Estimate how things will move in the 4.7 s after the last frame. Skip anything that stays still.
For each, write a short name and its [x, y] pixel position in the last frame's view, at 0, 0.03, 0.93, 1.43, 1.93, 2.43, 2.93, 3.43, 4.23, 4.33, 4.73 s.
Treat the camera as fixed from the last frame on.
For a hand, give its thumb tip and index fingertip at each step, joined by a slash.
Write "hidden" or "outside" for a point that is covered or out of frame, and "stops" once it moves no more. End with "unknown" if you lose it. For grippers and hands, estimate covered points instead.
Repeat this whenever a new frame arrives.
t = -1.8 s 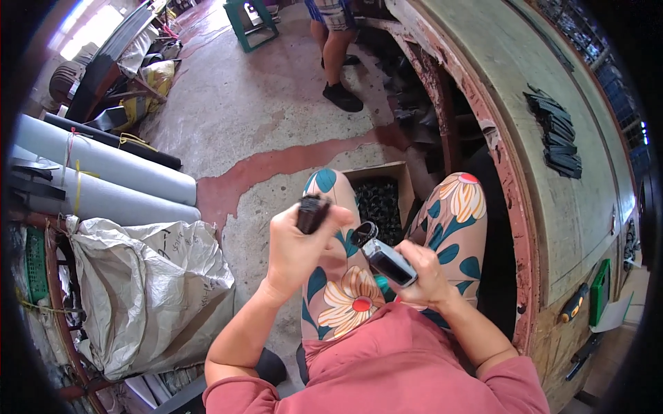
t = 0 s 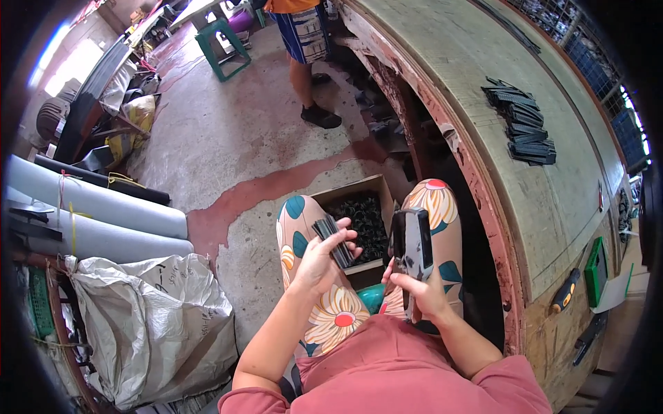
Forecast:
grey metal plier stapler: [412, 246] [413, 245] [404, 215] [410, 201] [397, 213] [410, 270] [401, 250] [400, 232] [366, 273] [363, 273] [360, 276]
bundle of black strips: [334, 241] [336, 244] [346, 266] [346, 281] [362, 292] [316, 235] [327, 240] [329, 249] [285, 237] [288, 240] [308, 251]
black strip loop: hidden hidden [372, 270] [379, 257] [384, 272] [362, 254] [366, 245] [370, 241] [321, 241] [321, 245] [331, 247]
left hand: [338, 226]/[343, 220] [343, 231]/[349, 223] [369, 266]/[368, 269] [372, 286]/[368, 282] [377, 293]/[377, 283] [349, 239]/[351, 244] [361, 244]/[360, 247] [365, 251]/[363, 247] [313, 245]/[309, 242] [313, 250]/[308, 245] [323, 258]/[312, 253]
right hand: [392, 275]/[390, 269] [394, 271]/[392, 266] [381, 244]/[383, 237] [386, 232]/[388, 224] [381, 243]/[380, 238] [379, 279]/[386, 250] [378, 265]/[387, 246] [376, 255]/[385, 241] [381, 289]/[381, 260] stops

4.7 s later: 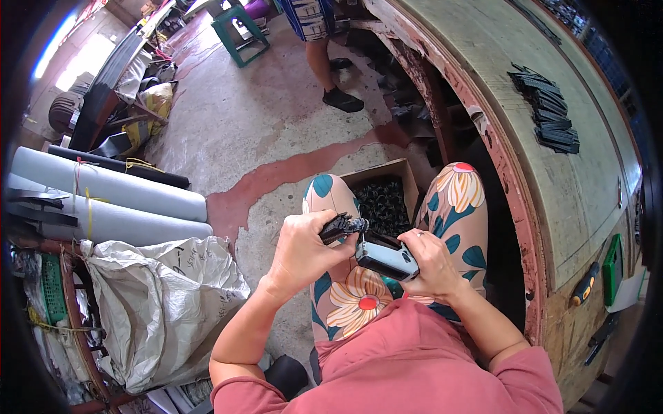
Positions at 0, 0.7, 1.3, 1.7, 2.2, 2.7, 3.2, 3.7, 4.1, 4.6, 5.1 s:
grey metal plier stapler: [386, 257] [396, 249] [407, 267] [405, 244] [422, 251] [424, 251] [441, 238] [446, 203] [453, 197] [470, 191] [475, 195]
bundle of black strips: [337, 229] [296, 208] [323, 209] [339, 210] [351, 190] [350, 189] [350, 200] [381, 236] [365, 242] [373, 257] [376, 258]
black strip loop: [360, 226] [373, 219] [383, 231] [377, 206] [390, 193] [389, 190] hidden hidden hidden hidden hidden
black strip loop: hidden hidden hidden hidden hidden hidden hidden [394, 241] [398, 248] [407, 235] [408, 233]
left hand: [351, 237]/[340, 232] [329, 201]/[333, 217] [394, 241]/[399, 255] [359, 202]/[375, 189] [367, 186]/[388, 180] [369, 184]/[386, 177] [377, 200]/[370, 190] [391, 237]/[401, 233] [387, 236]/[388, 246] [374, 253]/[392, 268] [385, 260]/[392, 267]
right hand: [404, 271]/[404, 241] [401, 268]/[407, 248] [379, 299]/[388, 283] [385, 280]/[389, 265] [405, 283]/[405, 273] [406, 282]/[406, 271] [420, 268]/[417, 256] [422, 230]/[420, 223] [422, 225]/[424, 213] [435, 217]/[440, 200] [437, 220]/[442, 202]

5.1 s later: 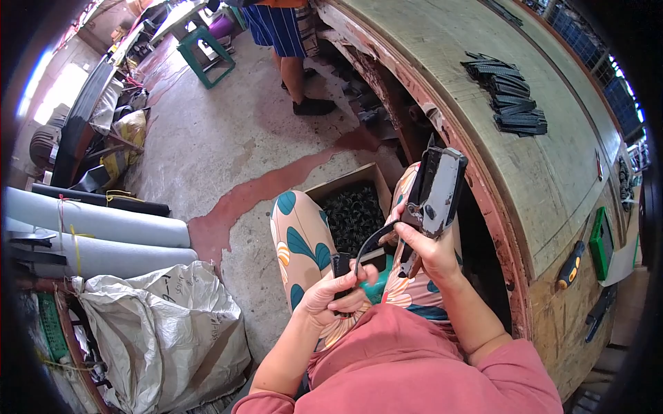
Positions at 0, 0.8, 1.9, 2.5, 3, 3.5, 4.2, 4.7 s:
grey metal plier stapler: [435, 195] [409, 254] [403, 219] [399, 217] [363, 266] [361, 267] [383, 250] [378, 253]
bundle of black strips: [341, 269] [321, 230] [324, 242] [331, 245] [287, 241] [306, 249] [288, 237] [298, 224]
black strip loop: [370, 241] [365, 238] [366, 223] [360, 228] [320, 236] [331, 238] [356, 218] [350, 217]
left hand: [350, 270]/[359, 277] [356, 231]/[356, 234] [362, 235]/[361, 232] [354, 233]/[352, 232] [310, 244]/[305, 243] [323, 253]/[312, 245] [304, 221]/[314, 248] [363, 258]/[380, 254]
right hand: [397, 225]/[401, 206] [382, 257]/[388, 240] [373, 241]/[383, 228] [371, 245]/[378, 226] [376, 280]/[376, 250] [376, 282]/[376, 250] [364, 282]/[367, 270] [362, 289]/[362, 274]

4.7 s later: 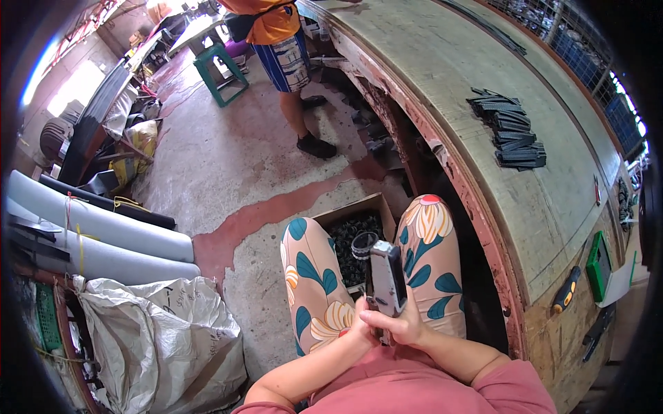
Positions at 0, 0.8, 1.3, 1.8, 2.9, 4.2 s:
grey metal plier stapler: [386, 279] [400, 274] [422, 250] [416, 233] [426, 269] [416, 245]
bundle of black strips: [315, 247] [332, 228] [350, 263] [359, 277] [328, 252] [347, 269]
black strip loop: [364, 244] [367, 225] hidden hidden hidden hidden
black strip loop: hidden hidden [360, 264] [374, 288] [371, 262] [384, 255]
left hand: [371, 284]/[387, 281] [352, 219]/[366, 209] [366, 257]/[374, 251] [380, 275]/[388, 283] [361, 251]/[363, 254] [379, 263]/[378, 260]
right hand: [371, 311]/[371, 298] [385, 308]/[383, 296] [401, 275]/[399, 270] [393, 263]/[395, 252] [396, 280]/[399, 260] [389, 270]/[396, 255]

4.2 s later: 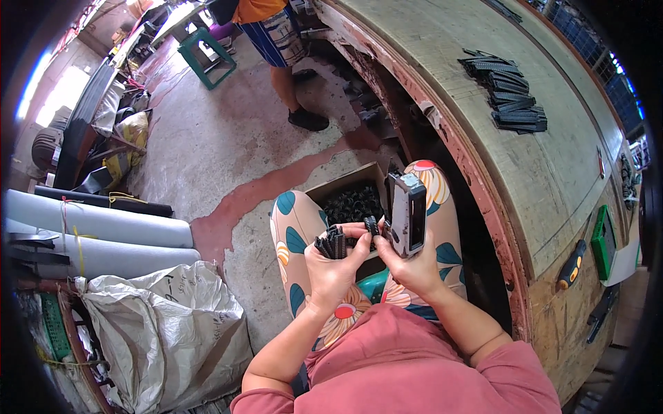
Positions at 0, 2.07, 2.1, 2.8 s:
grey metal plier stapler: [405, 214] [375, 268] [378, 266] [382, 259]
bundle of black strips: [331, 243] [282, 227] [278, 223] hidden
black strip loop: [371, 227] [346, 241] [349, 239] [356, 223]
left hand: [366, 236]/[365, 232] [324, 228]/[319, 238] [313, 218]/[314, 238] [366, 251]/[378, 246]
right hand: [377, 243]/[384, 225] [374, 283]/[378, 263] [372, 283]/[377, 266] [360, 292]/[365, 281]

